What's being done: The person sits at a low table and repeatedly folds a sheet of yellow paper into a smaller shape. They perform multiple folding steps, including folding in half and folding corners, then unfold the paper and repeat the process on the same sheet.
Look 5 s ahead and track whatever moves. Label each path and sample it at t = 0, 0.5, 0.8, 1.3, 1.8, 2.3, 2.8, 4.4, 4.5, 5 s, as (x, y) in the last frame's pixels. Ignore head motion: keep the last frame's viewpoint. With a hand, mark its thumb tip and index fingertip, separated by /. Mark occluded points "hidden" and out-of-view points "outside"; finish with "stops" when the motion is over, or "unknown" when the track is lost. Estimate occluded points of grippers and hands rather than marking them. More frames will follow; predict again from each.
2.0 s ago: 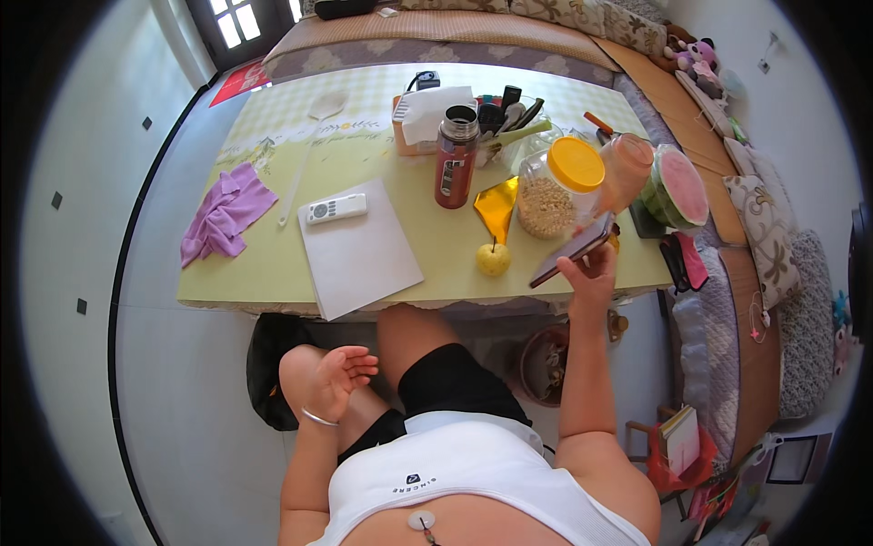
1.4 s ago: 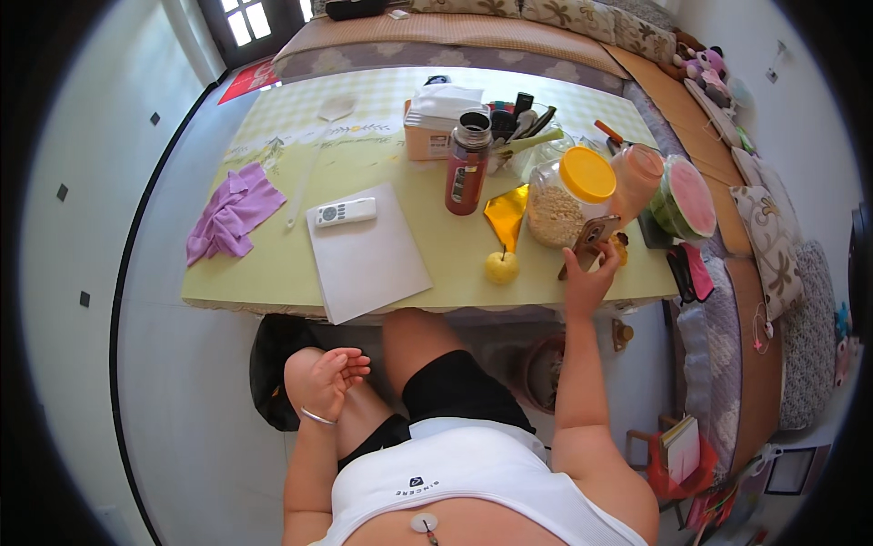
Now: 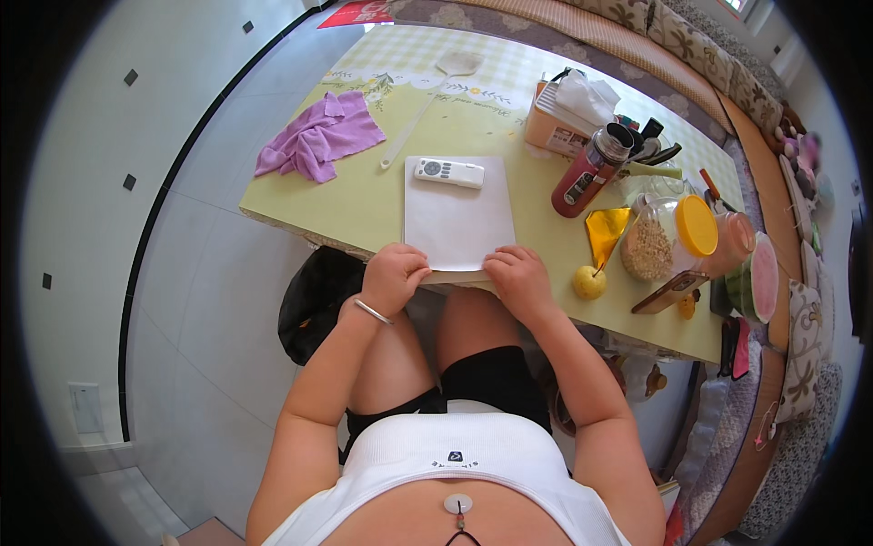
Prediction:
left hand: (426, 270)/(424, 266) (421, 267)/(420, 260) (419, 259)/(418, 255) (410, 227)/(402, 227) (410, 223)/(401, 231) (412, 218)/(406, 208) (450, 250)/(457, 222) (422, 210)/(420, 204) (420, 213)/(421, 209) (420, 212)/(420, 216)
right hand: (493, 273)/(489, 267) (486, 260)/(488, 260) (491, 254)/(492, 248) (500, 219)/(510, 226) (493, 208)/(510, 218) (494, 206)/(511, 219) (500, 207)/(516, 206) (511, 204)/(515, 198) (513, 201)/(515, 198) (521, 210)/(521, 219)

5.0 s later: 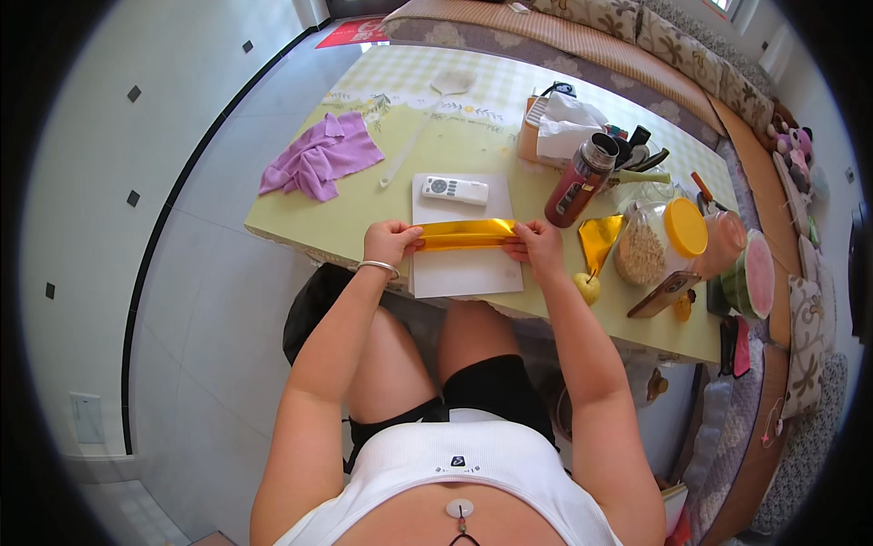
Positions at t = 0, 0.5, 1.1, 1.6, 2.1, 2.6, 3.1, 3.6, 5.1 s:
gold foil paper sheet with white back: (465, 235) (465, 236) (467, 241) (468, 242) (460, 243) (471, 243) (476, 219) (468, 242) (471, 258)
left hand: (419, 228)/(418, 232) (421, 234)/(417, 240) (424, 243)/(414, 247) (425, 252)/(412, 247) (424, 256)/(444, 240) (444, 257)/(440, 249) (458, 227)/(455, 233) (427, 226)/(433, 222) (444, 305)/(448, 297)
right hand: (516, 222)/(516, 231) (516, 224)/(511, 220) (515, 236)/(516, 242) (513, 239)/(517, 239) (464, 279)/(469, 239) (506, 252)/(502, 245) (492, 230)/(489, 220) (506, 255)/(498, 224) (484, 303)/(487, 298)

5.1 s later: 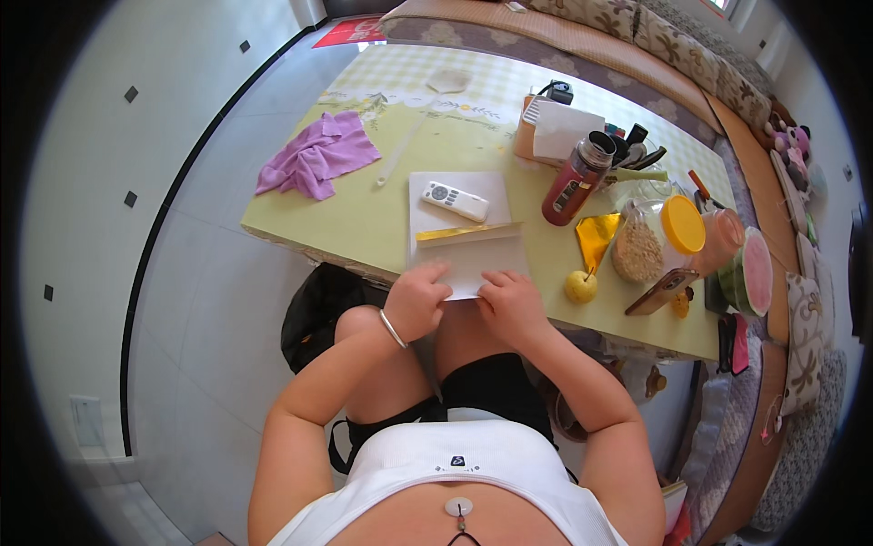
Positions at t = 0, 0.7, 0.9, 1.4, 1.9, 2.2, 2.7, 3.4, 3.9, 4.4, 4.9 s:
gold foil paper sheet with white back: (468, 257) (465, 259) (470, 256) (468, 256) (469, 256) (461, 254) (461, 260) (461, 254) (449, 241) (448, 233) (434, 227)
left hand: (441, 303)/(446, 295) (427, 267)/(421, 259) (461, 280)/(458, 243) (478, 308)/(466, 259) (476, 310)/(468, 260) (475, 313)/(470, 259) (443, 296)/(437, 258) (427, 271)/(432, 255) (460, 284)/(460, 273) (464, 257)/(453, 261) (463, 252)/(453, 259)
right hand: (482, 301)/(485, 296) (494, 244)/(503, 244) (491, 243)/(500, 242) (503, 243)/(511, 243) (505, 244)/(512, 241) (472, 264)/(479, 232) (487, 294)/(504, 248) (495, 276)/(502, 246) (493, 278)/(489, 262) (491, 256)/(498, 249) (460, 290)/(474, 246)

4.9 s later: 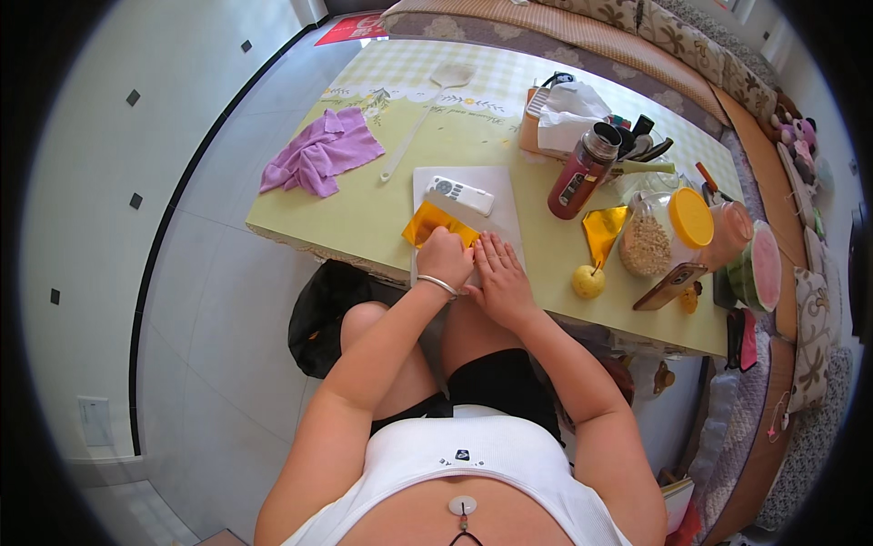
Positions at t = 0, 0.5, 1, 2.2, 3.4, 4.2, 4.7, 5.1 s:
gold foil paper sheet with white back: (439, 222) (448, 228) (449, 244) (465, 250) (464, 254) (474, 268) (469, 268) (468, 295)
left hand: (469, 247)/(458, 255) (459, 255)/(448, 260) (419, 256)/(425, 248) (440, 249)/(436, 226) (446, 245)/(443, 229) (458, 256)/(458, 241) (437, 286)/(439, 263) (428, 295)/(431, 284)
right hand: (466, 286)/(480, 241) (459, 296)/(470, 245) (471, 306)/(455, 268) (469, 269)/(475, 262) (482, 253)/(479, 221) (479, 253)/(462, 228) (497, 282)/(497, 239) (507, 292)/(505, 272)

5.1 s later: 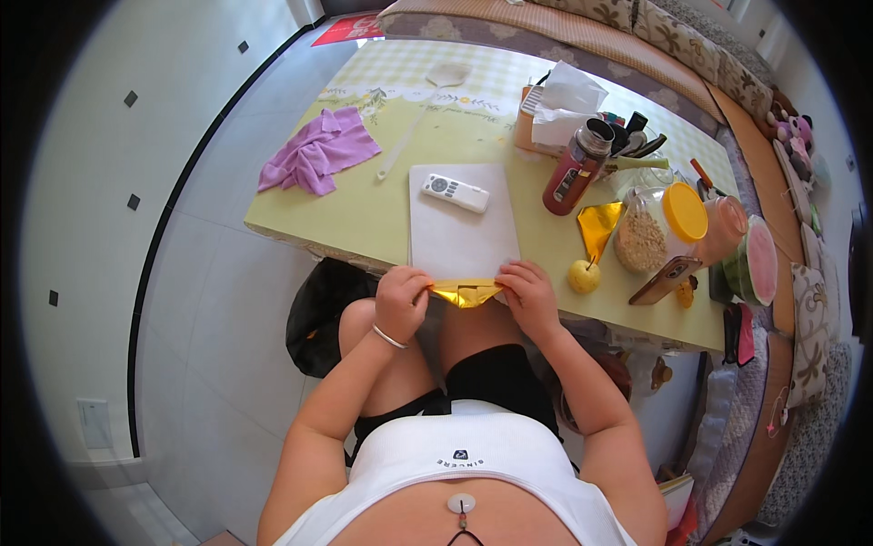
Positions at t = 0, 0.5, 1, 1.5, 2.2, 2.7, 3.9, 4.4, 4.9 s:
gold foil paper sheet with white back: (465, 291) (463, 262) (460, 279) (541, 238) (585, 245) (597, 228) stops
yellow pear: (584, 276) (584, 276) (584, 276) (581, 276) (621, 312) (673, 318) (675, 311) stops
white remote control: (456, 192) (456, 192) (456, 192) (456, 192) (456, 192) (456, 192) (458, 190) (456, 168) (452, 169)
left hand: (425, 291)/(428, 280) (416, 275)/(412, 270) (413, 291)/(412, 283) (491, 266)/(486, 261) (567, 269)/(562, 267) (588, 247)/(590, 254) (438, 196)/(449, 176) (450, 186)/(444, 161) (433, 290)/(429, 271)
right hand: (503, 288)/(501, 268) (507, 277)/(507, 272) (505, 287)/(502, 284) (592, 272)/(598, 259) (609, 320)/(638, 304) (665, 318)/(686, 316) (482, 284)/(481, 253) (490, 279)/(483, 266) (488, 274)/(488, 269)

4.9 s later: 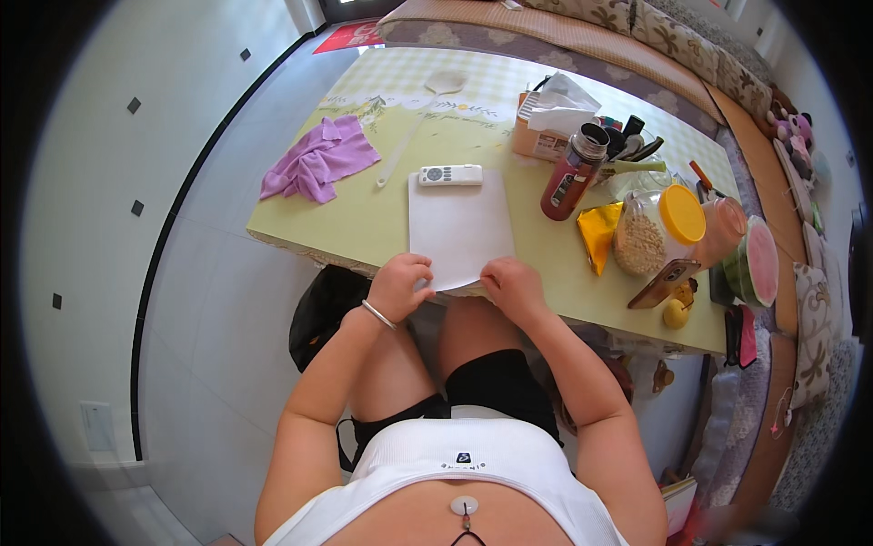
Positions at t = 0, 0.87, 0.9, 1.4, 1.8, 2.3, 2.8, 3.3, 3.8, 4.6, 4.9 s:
left hand: (432, 297)/(428, 278) (434, 296)/(425, 265) (434, 296)/(422, 262) (405, 303)/(438, 260) (409, 297)/(436, 265) (434, 297)/(434, 283) (430, 287)/(430, 278) (424, 284)/(423, 260) (413, 261)/(420, 258) (356, 286)/(428, 281) (395, 315)/(442, 278)
right hand: (486, 280)/(486, 275) (540, 500)/(436, 487) (536, 496)/(433, 475) (418, 299)/(436, 245) (429, 286)/(433, 247) (486, 282)/(491, 279) (486, 283)/(482, 275) (485, 272)/(491, 269) (478, 291)/(470, 304) (484, 468)/(407, 446) (411, 333)/(426, 266)

